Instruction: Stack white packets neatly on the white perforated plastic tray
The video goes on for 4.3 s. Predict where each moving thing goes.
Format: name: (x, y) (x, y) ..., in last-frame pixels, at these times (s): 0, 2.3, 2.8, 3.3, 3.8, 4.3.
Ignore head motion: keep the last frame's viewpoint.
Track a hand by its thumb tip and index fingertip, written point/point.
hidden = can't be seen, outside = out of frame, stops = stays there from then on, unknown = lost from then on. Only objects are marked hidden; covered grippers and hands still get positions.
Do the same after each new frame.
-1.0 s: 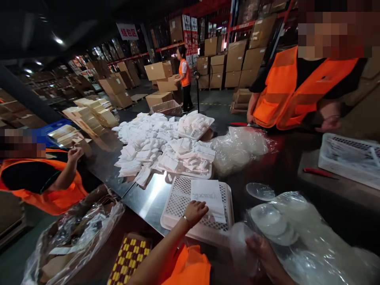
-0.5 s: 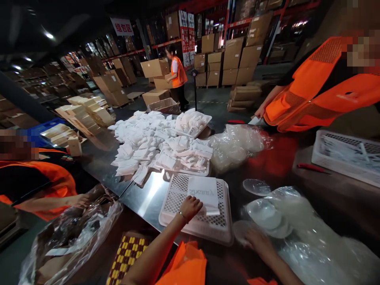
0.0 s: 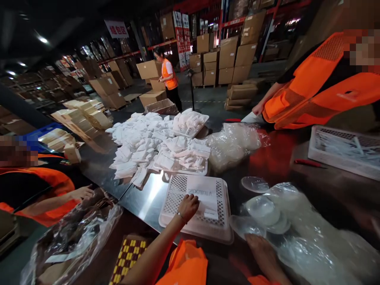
white paper packet: (202, 196) (206, 198) (202, 205) stops
left hand: (197, 203)/(196, 206) (197, 213)/(192, 219) (189, 214)/(184, 219) (181, 208)/(184, 206) (195, 213)/(204, 206) (195, 224)/(202, 219)
right hand: (256, 242)/(244, 236) (197, 217)/(195, 221) unknown

